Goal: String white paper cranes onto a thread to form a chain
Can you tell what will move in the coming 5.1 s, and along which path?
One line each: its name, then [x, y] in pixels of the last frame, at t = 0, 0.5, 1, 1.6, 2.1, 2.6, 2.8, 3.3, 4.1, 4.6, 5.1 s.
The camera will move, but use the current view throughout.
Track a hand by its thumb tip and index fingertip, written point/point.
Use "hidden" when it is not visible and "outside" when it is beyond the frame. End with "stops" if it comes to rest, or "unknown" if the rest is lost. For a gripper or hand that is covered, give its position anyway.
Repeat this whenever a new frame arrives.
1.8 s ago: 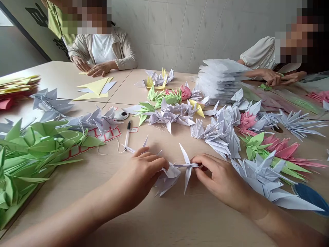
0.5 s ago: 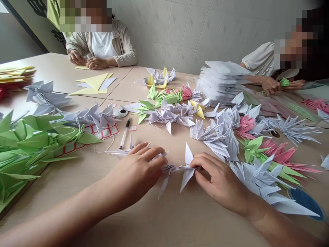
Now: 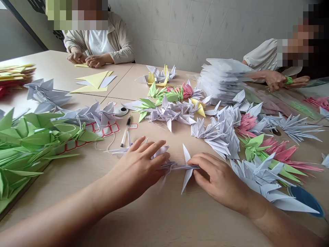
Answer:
string of white paper cranes: [168, 166] [165, 166] [165, 164] [159, 162] [165, 158] [165, 159] stops
left hand: [162, 167]/[168, 159] [158, 162]/[161, 162] [158, 160]/[163, 155] [181, 210]/[178, 196] [186, 184]/[184, 168] [190, 180]/[185, 178] [189, 180]/[184, 179] [187, 183]/[180, 183] [187, 180]/[181, 187] [186, 180]/[182, 183] [189, 184]/[182, 183]
right hand: [199, 168]/[188, 167] [200, 165]/[189, 168] [193, 170]/[190, 169] [193, 165]/[189, 165] [188, 175]/[188, 172] [186, 174]/[192, 172] [187, 176]/[191, 174] [187, 178]/[186, 171] [184, 171]/[185, 170] [182, 174]/[186, 165] [181, 175]/[184, 163]

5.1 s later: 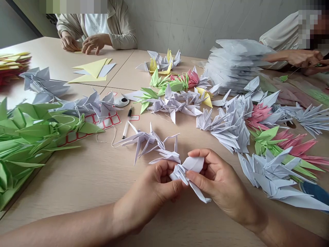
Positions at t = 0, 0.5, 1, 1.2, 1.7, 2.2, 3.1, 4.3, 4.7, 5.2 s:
string of white paper cranes: [168, 155] [170, 153] [175, 166] [175, 167] [181, 166] [183, 164] [184, 175] [182, 178] stops
left hand: [195, 179]/[186, 178] [185, 170]/[187, 170] [168, 160]/[179, 166] [170, 158]/[175, 165] [182, 168]/[181, 160] [178, 170]/[176, 163] [197, 186]/[200, 179] [195, 189]/[198, 181] [194, 184]/[194, 187] [199, 190]/[207, 178]
right hand: [185, 170]/[188, 156] [194, 158]/[192, 151] [200, 179]/[192, 157] [197, 169]/[190, 155] [190, 161]/[184, 167] [193, 161]/[184, 164] [192, 165]/[181, 164] [190, 172]/[180, 170] [190, 169]/[180, 169] [185, 180]/[180, 174]

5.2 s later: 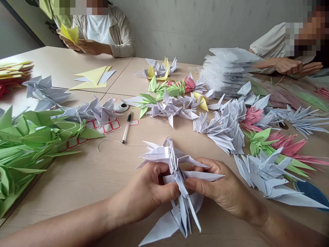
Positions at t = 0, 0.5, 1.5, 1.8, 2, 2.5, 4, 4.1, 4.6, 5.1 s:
string of white paper cranes: [179, 181] [183, 178] [181, 175] [178, 177] [177, 176] [180, 171] [181, 183] [181, 183] [182, 184] [183, 187]
left hand: [195, 190]/[203, 178] [187, 178]/[187, 186] [176, 157]/[180, 162] [162, 145]/[171, 153] [170, 155]/[173, 153] [179, 166]/[177, 159] [191, 180]/[180, 186] [189, 180]/[182, 182] [164, 145]/[177, 164] [173, 155]/[173, 160]
right hand: [183, 181]/[179, 176] [187, 170]/[186, 169] [188, 174]/[197, 174] [186, 182]/[191, 186] [186, 188]/[183, 184] [191, 160]/[192, 175] [191, 171]/[188, 181] [191, 169]/[189, 179] [188, 175]/[191, 186] [190, 165]/[190, 176]

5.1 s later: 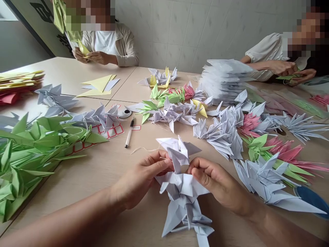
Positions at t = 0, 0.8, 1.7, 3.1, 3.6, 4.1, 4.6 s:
string of white paper cranes: [184, 189] [183, 185] [187, 187] [186, 191] [189, 191] [188, 192] [197, 200]
left hand: [174, 158]/[174, 163] [166, 151]/[175, 161] [174, 170]/[178, 162] [179, 170]/[174, 178] [179, 176]/[175, 150] [155, 146]/[174, 156] [176, 177]/[170, 175]
right hand: [190, 167]/[191, 179] [188, 171]/[178, 162] [203, 186]/[177, 162] [206, 198]/[176, 176] [196, 163]/[188, 169] [198, 162]/[186, 163] [197, 165]/[196, 178]

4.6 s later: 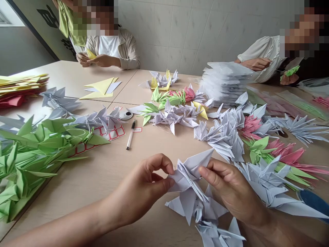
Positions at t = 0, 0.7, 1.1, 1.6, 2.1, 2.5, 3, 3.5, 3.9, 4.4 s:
string of white paper cranes: [197, 202] [194, 205] [193, 206] [193, 209] [192, 209] [192, 208] [193, 207] [193, 207] [193, 206] [192, 204]
left hand: [177, 179]/[171, 177] [191, 188]/[185, 174] [185, 176]/[179, 180] [194, 192]/[177, 182] [186, 178]/[174, 188] [186, 178]/[178, 178] [190, 182]/[181, 178] [189, 182]/[182, 178] [187, 182]/[181, 172] [182, 175]/[174, 159]
right hand: [198, 168]/[197, 180] [193, 175]/[190, 182] [190, 177]/[192, 187] [189, 182]/[189, 190] [188, 181]/[188, 190] [191, 177]/[191, 186] [192, 175]/[194, 185] [192, 175]/[195, 185] [193, 173]/[194, 182] [199, 164]/[195, 173]

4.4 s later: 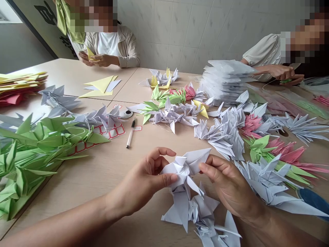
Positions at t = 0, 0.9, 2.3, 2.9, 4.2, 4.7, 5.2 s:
string of white paper cranes: [192, 202] [193, 207] [193, 200] [190, 190] [177, 177] [177, 177] [186, 184]
left hand: [182, 174]/[174, 157] [184, 174]/[176, 161] [177, 165]/[171, 152] [163, 150]/[159, 140] unknown
right hand: [199, 162]/[195, 171] [192, 175]/[195, 183] [201, 156]/[199, 162] [189, 164]/[184, 158] unknown

